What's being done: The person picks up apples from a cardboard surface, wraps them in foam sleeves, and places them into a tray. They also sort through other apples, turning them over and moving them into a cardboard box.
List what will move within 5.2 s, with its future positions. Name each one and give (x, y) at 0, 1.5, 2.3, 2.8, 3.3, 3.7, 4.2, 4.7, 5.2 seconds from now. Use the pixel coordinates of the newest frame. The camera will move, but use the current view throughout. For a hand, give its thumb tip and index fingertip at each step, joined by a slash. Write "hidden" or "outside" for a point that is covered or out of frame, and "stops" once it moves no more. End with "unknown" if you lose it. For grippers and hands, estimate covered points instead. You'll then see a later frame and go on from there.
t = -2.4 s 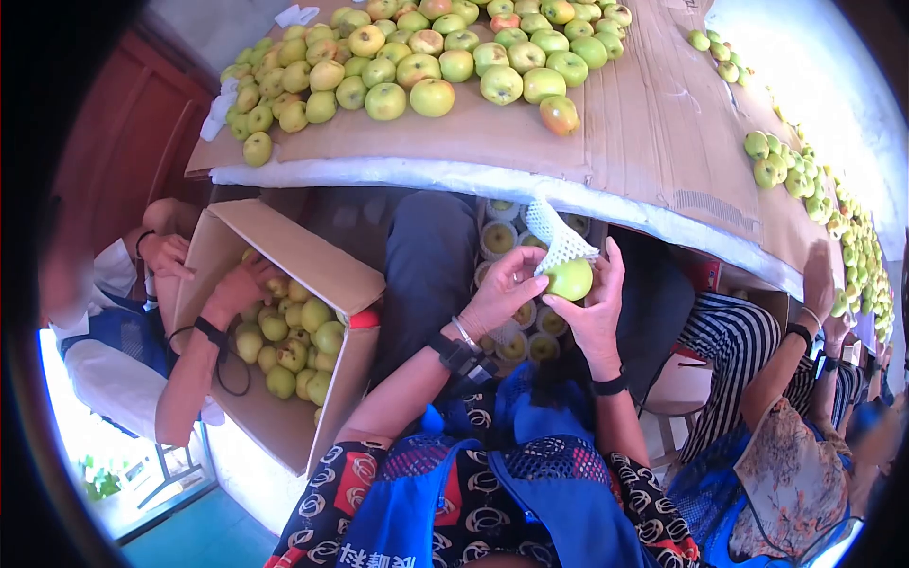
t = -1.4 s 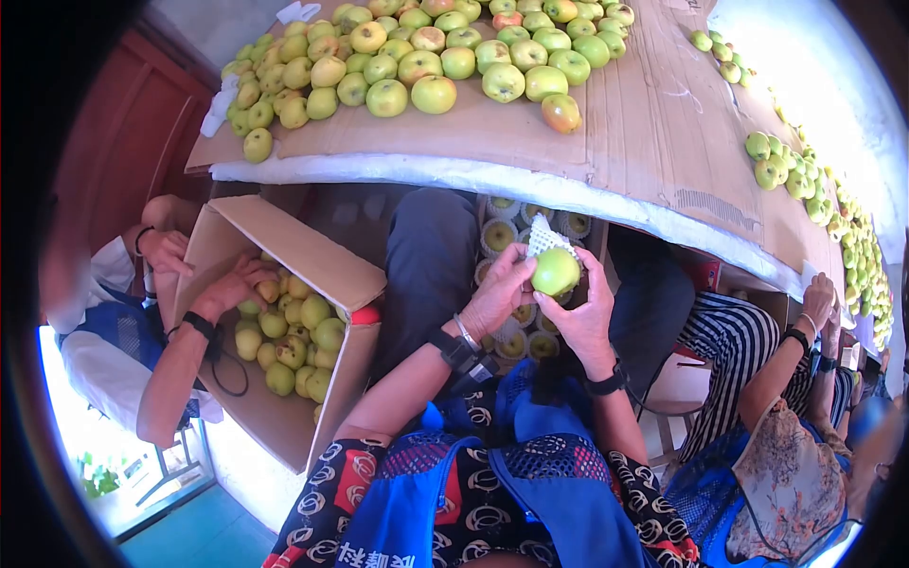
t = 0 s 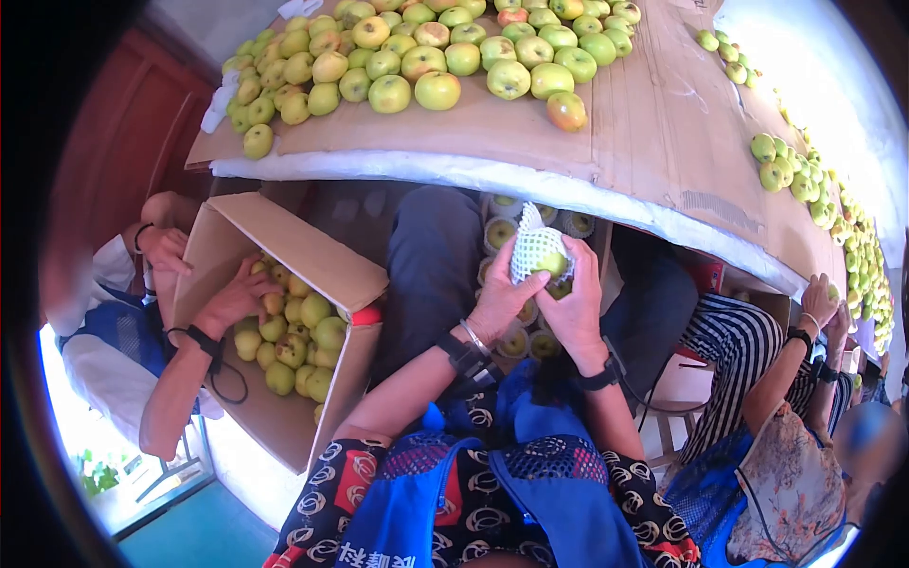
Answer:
green apple: (543, 261) (570, 275) (548, 293) (534, 286) (526, 276) stops
white foam net sleeve: (537, 247) (569, 264) (549, 295) (536, 292) (528, 279) (531, 278) (526, 277) stops
left hand: (547, 277)/(532, 231) (538, 279)/(542, 257) (517, 233)/(537, 220) (519, 249)/(551, 258) (499, 241)/(529, 240) (498, 237)/(526, 237) (495, 235)/(526, 235) (497, 235)/(526, 241) (520, 253)/(527, 251)
right hand: (541, 281)/(569, 241) (554, 286)/(593, 253) (549, 301)/(557, 260) (537, 301)/(562, 257) (542, 300)/(549, 274) (546, 292)/(554, 267) (542, 297)/(555, 266) (540, 295)/(548, 265) (526, 290)/(551, 247)

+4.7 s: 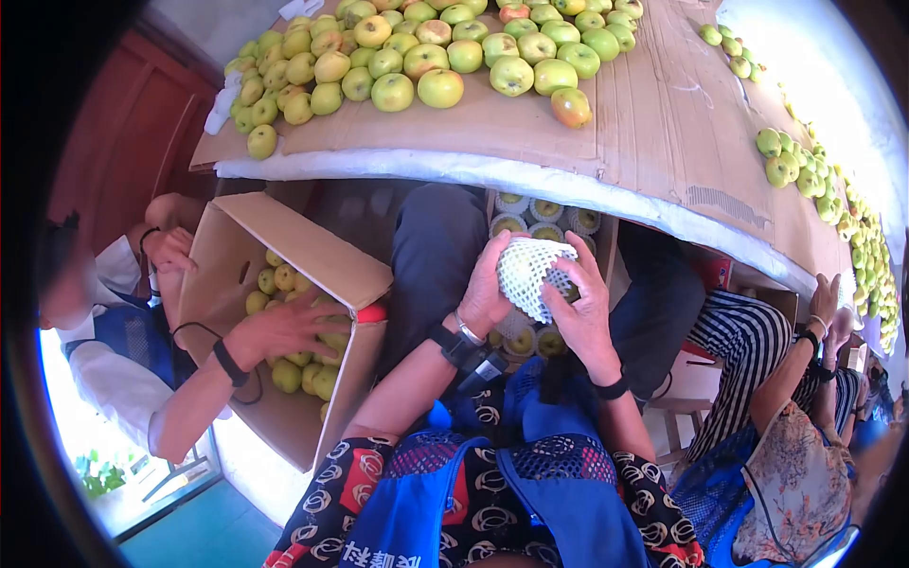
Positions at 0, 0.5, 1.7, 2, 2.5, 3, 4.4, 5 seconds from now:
green apple: (531, 273) (533, 272) (521, 264) (522, 264) (519, 256) (531, 274) (520, 258) (527, 267)
white foam net sleeve: (534, 274) (531, 268) (521, 277) (522, 274) (519, 263) (531, 281) (520, 265) (525, 270)
left hand: (501, 231)/(530, 237) (525, 250)/(531, 247) (502, 241)/(528, 240) (498, 241)/(518, 244) (486, 233)/(519, 227) (507, 241)/(540, 233) (485, 241)/(526, 227) (495, 247)/(529, 238)
right hand: (544, 291)/(552, 261) (530, 287)/(555, 243) (564, 281)/(565, 269) (529, 294)/(544, 271) (533, 307)/(548, 296) (566, 275)/(564, 262) (551, 288)/(540, 272) (496, 303)/(560, 230)

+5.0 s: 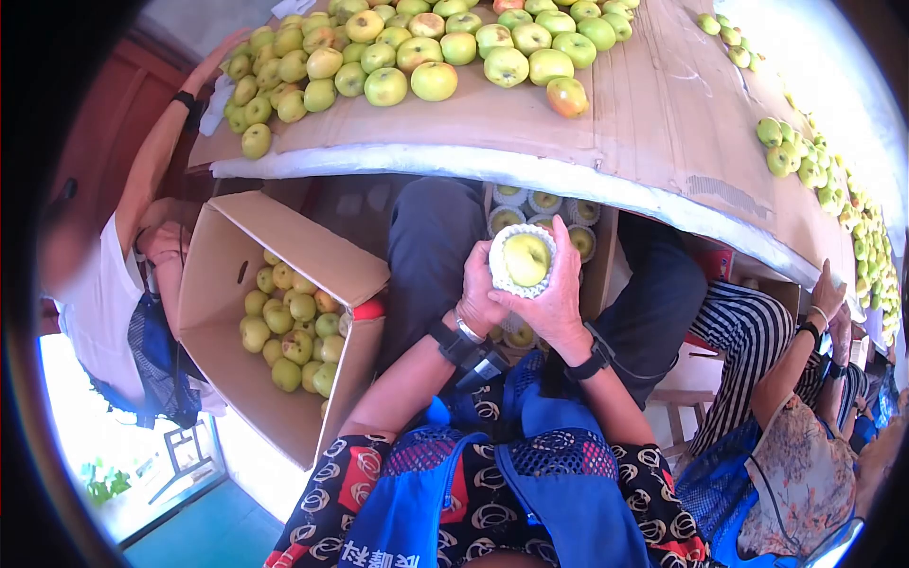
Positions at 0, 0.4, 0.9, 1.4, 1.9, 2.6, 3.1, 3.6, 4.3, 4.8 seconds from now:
green apple: (524, 260) (537, 260) (538, 266) (536, 264) (552, 285) (543, 267) (554, 276) (547, 279) hidden hidden
white foam net sleeve: (523, 263) (536, 263) (538, 267) (537, 264) (552, 285) (542, 264) (555, 275) (547, 278) hidden hidden
left hand: (492, 240)/(526, 230) (508, 240)/(537, 232) (542, 256)/(550, 241) (540, 264)/(538, 237) (556, 281)/(563, 265) (542, 263)/(542, 250) (549, 255)/(555, 255) (552, 270)/(536, 259) (582, 317)/(593, 290) (584, 311)/(590, 287)
right hand: (493, 296)/(557, 221) (509, 282)/(564, 217) (516, 291)/(558, 226) (557, 251)/(548, 233) (577, 266)/(558, 259) (557, 267)/(550, 258) (556, 276)/(560, 251) (554, 277)/(553, 267) (512, 265)/(524, 258) (505, 262)/(513, 260)

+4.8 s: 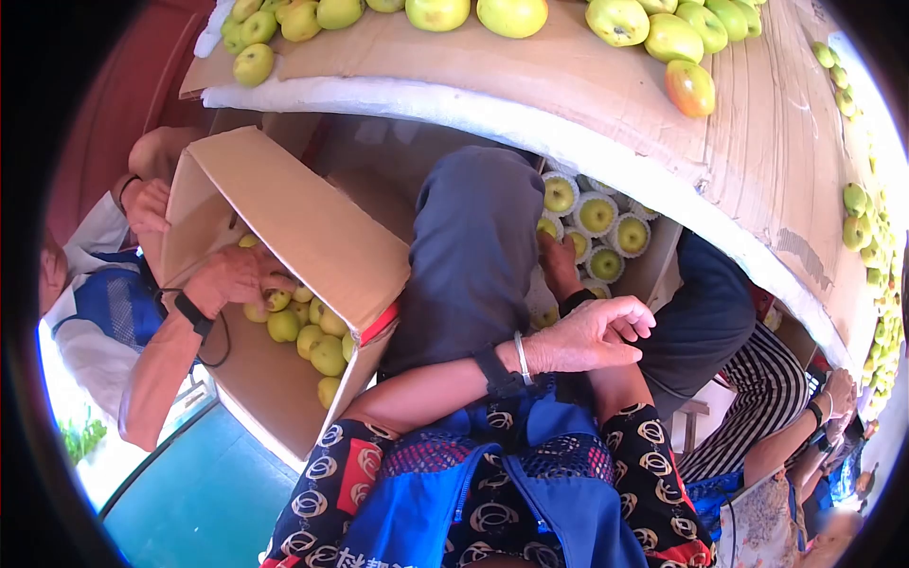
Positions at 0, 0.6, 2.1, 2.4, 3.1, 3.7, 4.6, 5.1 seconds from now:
white foam net sleeve: hidden hidden (625, 270) (610, 265) (594, 276) (604, 244) (616, 258) (624, 284)
left hand: (637, 358)/(650, 329) (634, 347)/(645, 327) (609, 275)/(608, 252) (601, 271)/(600, 244) (603, 269)/(613, 233) (582, 251)/(601, 228) (602, 276)/(599, 244) (611, 308)/(615, 281)
right hand: (543, 233)/(552, 229) (538, 234)/(562, 229) (650, 266)/(654, 255) (653, 266)/(636, 269) (632, 272)/(599, 253) (664, 264)/(658, 259) (593, 256)/(577, 229) (700, 235)/(690, 220)

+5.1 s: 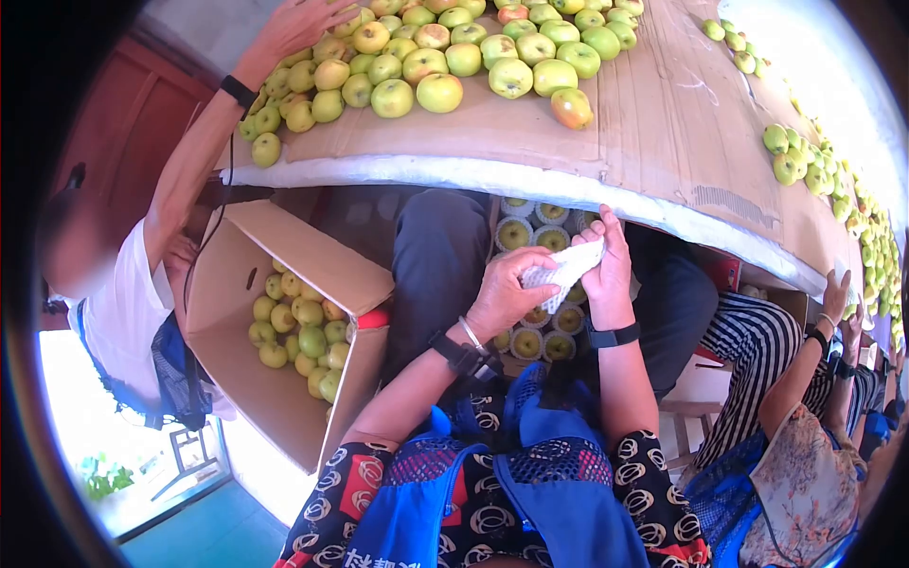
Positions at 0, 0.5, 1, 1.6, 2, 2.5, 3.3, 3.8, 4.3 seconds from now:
white foam net sleeve: (562, 271) (542, 286) (532, 257) (555, 274) (544, 268) (540, 251) (531, 232) (538, 238) (517, 239)
yellow-green apple: (555, 78) (555, 78) (555, 78) (555, 78) (555, 78) (555, 78) (555, 78) (546, 79) (604, 179)
red-blushed apple: (571, 108) (571, 108) (571, 108) (571, 108) (571, 108) (571, 108) (589, 84) stops
left hand: (555, 290)/(552, 268) (555, 284)/(558, 261) (532, 248)/(538, 226) (557, 288)/(544, 222) (532, 279)/(531, 252) (529, 266)/(523, 246) (534, 248)/(540, 257) (546, 259)/(546, 239) (539, 262)/(534, 238)
right hand: (616, 215)/(605, 207) (565, 213)/(546, 204) (567, 260)/(556, 249) (553, 258)/(559, 249) (536, 241)/(546, 241) (537, 216)/(549, 219) (571, 96)/(597, 69) (541, 100)/(555, 55) (616, 196)/(606, 152)

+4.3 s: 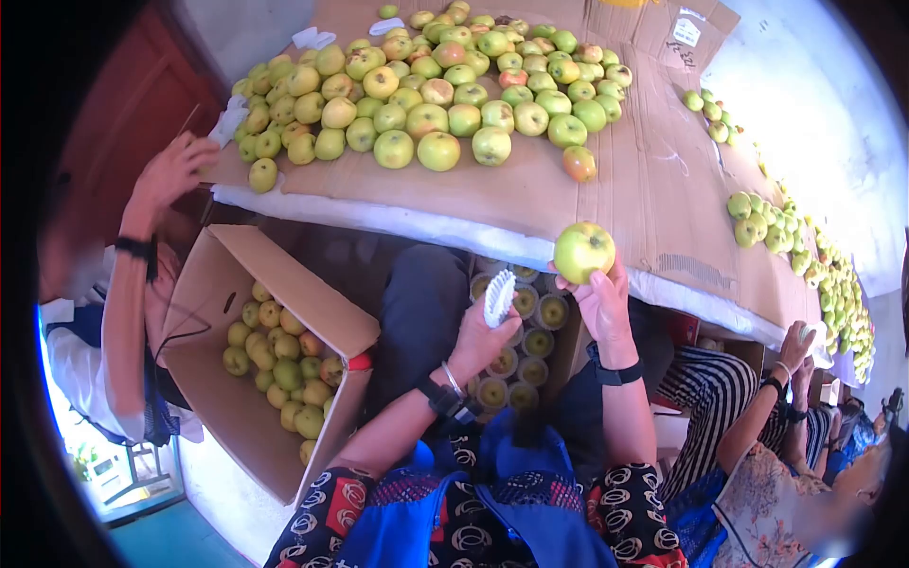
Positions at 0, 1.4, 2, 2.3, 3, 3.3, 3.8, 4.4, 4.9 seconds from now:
white foam net sleeve: (498, 298) (517, 316) (515, 315) (516, 315) (518, 317) (525, 325) (543, 316) (529, 314) (543, 304)
yellow-green apple: (584, 253) (588, 308) (590, 298) (577, 308) (576, 323) (558, 329) (564, 327) (547, 329) (552, 326)
left hand: (517, 320)/(514, 298) (515, 334)/(516, 314) (518, 334)/(513, 318) (515, 335)/(514, 319) (505, 329)/(512, 307) (499, 333)/(518, 304) (516, 315)/(519, 307) (522, 333)/(521, 322) (528, 335)/(526, 322)
right hand: (595, 271)/(588, 230) (617, 309)/(570, 296) (615, 304)/(567, 291) (570, 328)/(598, 291) (598, 329)/(573, 306) (585, 329)/(556, 312) (575, 334)/(566, 311) (532, 346)/(557, 309) (536, 340)/(571, 307)

